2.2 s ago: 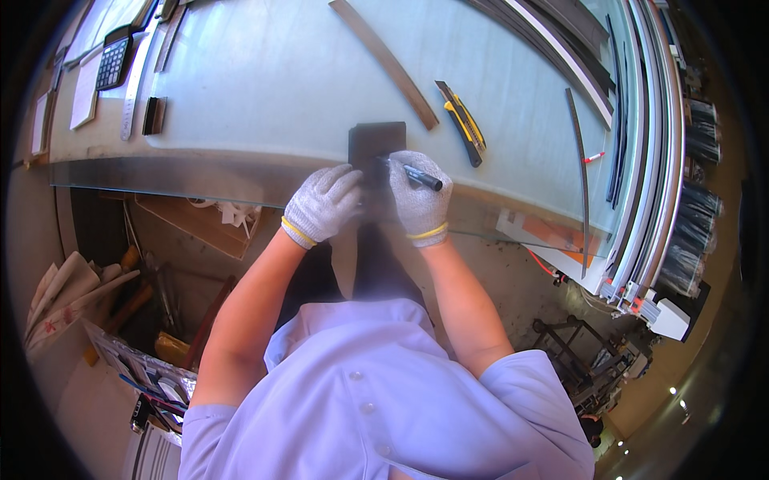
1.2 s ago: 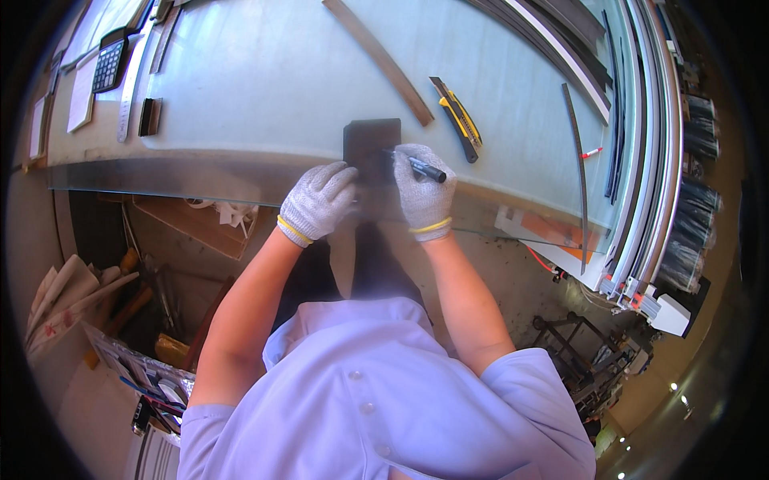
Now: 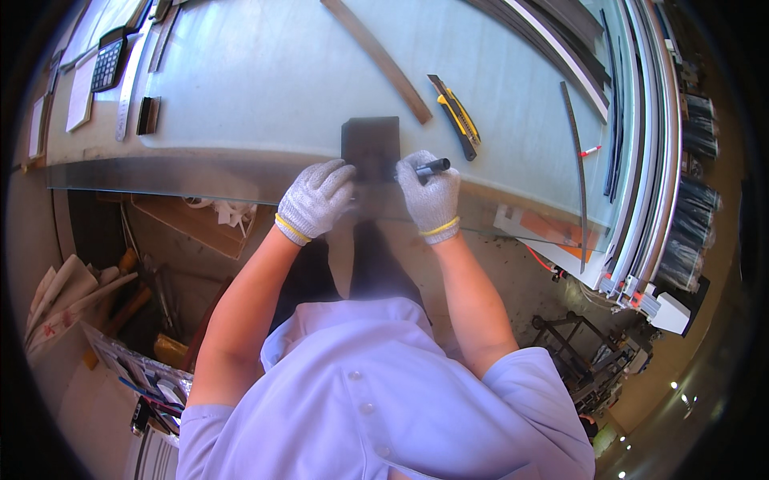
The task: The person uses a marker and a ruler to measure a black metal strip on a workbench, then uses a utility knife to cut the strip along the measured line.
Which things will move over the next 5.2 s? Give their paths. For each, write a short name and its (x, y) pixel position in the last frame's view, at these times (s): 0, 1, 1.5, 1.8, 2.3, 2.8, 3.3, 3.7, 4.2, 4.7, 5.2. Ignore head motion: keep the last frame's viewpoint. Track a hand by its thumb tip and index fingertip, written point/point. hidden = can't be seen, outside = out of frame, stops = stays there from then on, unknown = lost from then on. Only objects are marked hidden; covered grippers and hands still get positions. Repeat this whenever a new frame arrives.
black marker pen: (427, 168) (404, 223) (332, 268) (309, 224) (116, 105) stops
stack of black rectangular sheets: (370, 146) (367, 153) (367, 153) (367, 153) (367, 153) (380, 157) (391, 216) (389, 213) (376, 176) (361, 166) (211, 286)
left hand: (349, 203)/(346, 188) (356, 238)/(355, 229) (313, 279)/(315, 278) (279, 221)/(282, 218) (170, 90)/(160, 81) (356, 153)/(376, 111) (353, 194)/(341, 154) (366, 231)/(357, 192) (346, 177)/(355, 148) (342, 186)/(341, 160) (226, 291)/(227, 279)
right hand: (402, 164)/(405, 163) (386, 229)/(383, 220) (338, 264)/(334, 265) (323, 234)/(323, 217) (407, 249)/(401, 247) (422, 241)/(417, 240) (401, 232)/(392, 224) (395, 231)/(387, 217) (391, 188)/(391, 158) (374, 180)/(375, 154) (247, 223)/(258, 228)

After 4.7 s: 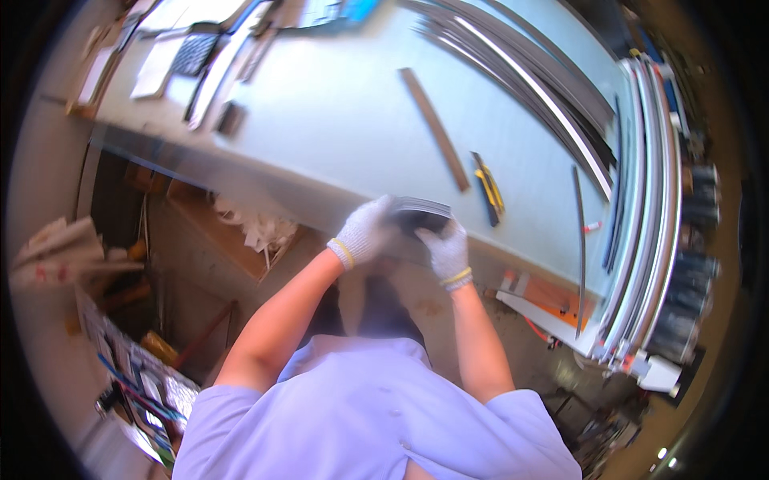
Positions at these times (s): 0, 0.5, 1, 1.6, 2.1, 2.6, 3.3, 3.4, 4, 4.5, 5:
stack of black rectangular sheets: (419, 215) (243, 290) (259, 365) (230, 335) (130, 291) (54, 223) (51, 167) (51, 164) (48, 168) (47, 185) (51, 184)
cardboard box of white scraps: (240, 226) (240, 226) (258, 199) (394, 239) hidden hidden hidden hidden hidden hidden hidden
left hand: (393, 230)/(395, 208) (253, 300)/(254, 291) (267, 373)/(263, 367) (239, 343)/(240, 333) (157, 299)/(158, 286) (72, 226)/(75, 218) (55, 174)/(58, 173) (55, 172)/(59, 170) (52, 176)/(56, 175) (51, 194)/(56, 192) (54, 193)/(59, 191)
right hand: (420, 230)/(425, 209) (290, 245)/(296, 252) (328, 236)/(332, 233) (455, 260)/(455, 264) (150, 277)/(150, 263) (69, 217)/(72, 213) (97, 33)/(99, 32) (103, 30)/(104, 29) (100, 28)/(102, 25) (103, 22)/(106, 19) (107, 20)/(109, 20)

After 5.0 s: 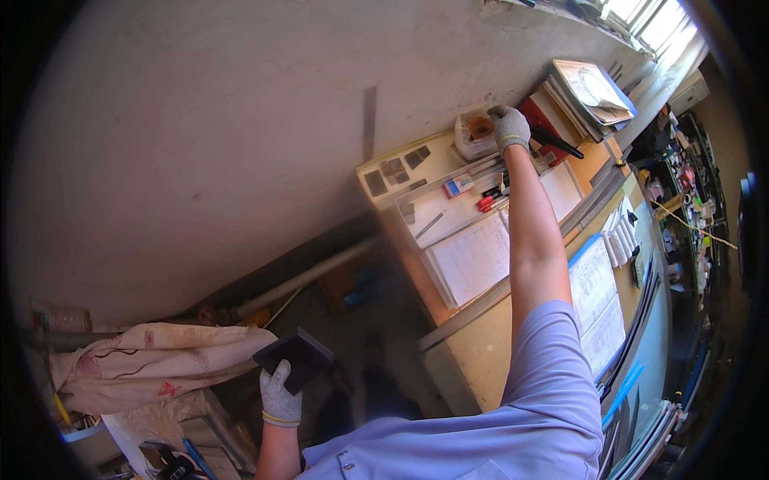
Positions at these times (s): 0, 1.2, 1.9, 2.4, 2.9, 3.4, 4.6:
stack of black rectangular sheets: (294, 359) (289, 362) (275, 405) outside outside outside outside
yellow rubber band: (493, 118) hidden (301, 403) outside outside outside hidden
left hand: (286, 364)/(281, 343) (281, 367)/(279, 346) (273, 413)/(267, 392) outside outside outside outside
right hand: (494, 114)/(490, 111) (455, 197)/(456, 194) (303, 426)/(289, 385) outside outside outside outside

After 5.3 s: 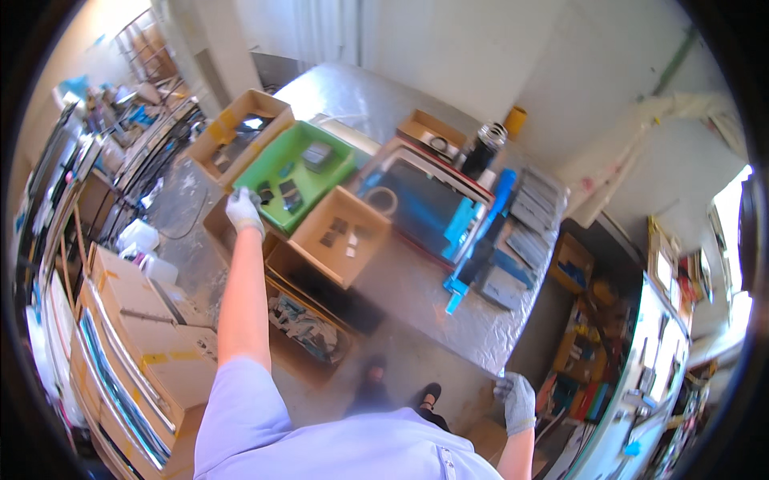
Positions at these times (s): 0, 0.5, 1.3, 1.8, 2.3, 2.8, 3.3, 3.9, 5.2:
left hand: (245, 187)/(249, 189) (528, 440)/(542, 431) outside outside outside outside outside stops
right hand: (517, 377)/(508, 377) (564, 403)/(563, 397) outside outside outside outside outside outside outside

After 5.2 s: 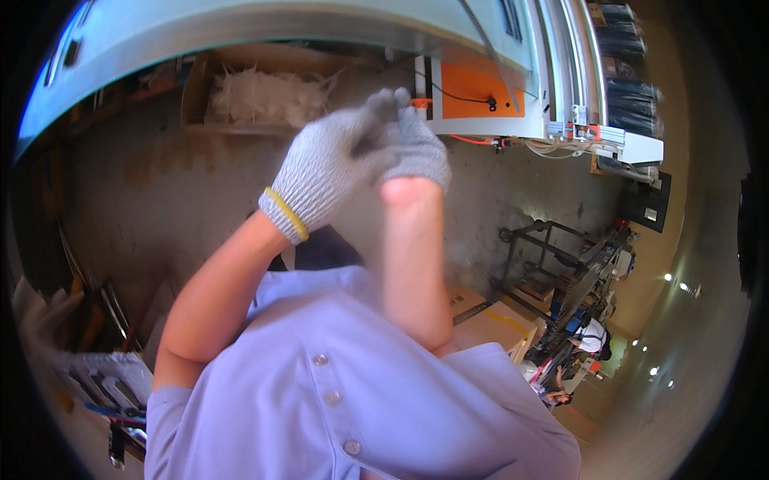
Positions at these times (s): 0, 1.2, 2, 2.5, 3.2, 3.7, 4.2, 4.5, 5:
cardboard box of white scraps: (270, 92) (267, 119) (164, 146) (143, 116) stops
grey knit work glove: hidden hidden hidden hidden outside outside outside outside (342, 31)
left hand: (385, 159)/(369, 142) (238, 137)/(237, 148) (118, 175)/(118, 179) (238, 106)/(241, 105) outside outside outside outside outside
right hand: (409, 103)/(397, 95) (377, 21)/(392, 11) (396, 20)/(400, 11) (384, 21)/(393, 12) outside outside (590, 19)/(578, 4) (589, 53)/(578, 40) (591, 53)/(573, 33)

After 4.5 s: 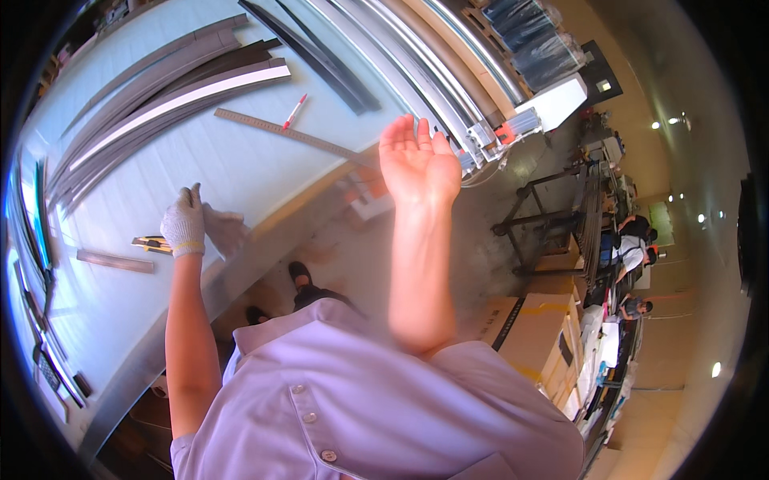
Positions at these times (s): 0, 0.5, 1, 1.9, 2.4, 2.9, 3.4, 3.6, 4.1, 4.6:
grey knit work glove: (223, 228) (237, 260) (237, 260) (195, 196) (188, 195) stops
left hand: (196, 184)/(189, 200) (213, 219)/(205, 232) (211, 216)/(204, 230) (188, 187)/(187, 177) (242, 223)/(267, 195) (271, 241)/(288, 219) (262, 246)/(273, 217) (259, 242)/(267, 216) (265, 255)/(277, 228) (286, 227)/(271, 193)
right hand: (438, 132)/(418, 121) (440, 132)/(409, 114) (440, 129)/(416, 114) (363, 127)/(346, 124) (292, 205)/(295, 214) (289, 246)/(295, 236) (285, 232)/(304, 221) (280, 239)/(300, 229) (283, 235)/(302, 223) (269, 228)/(293, 220)

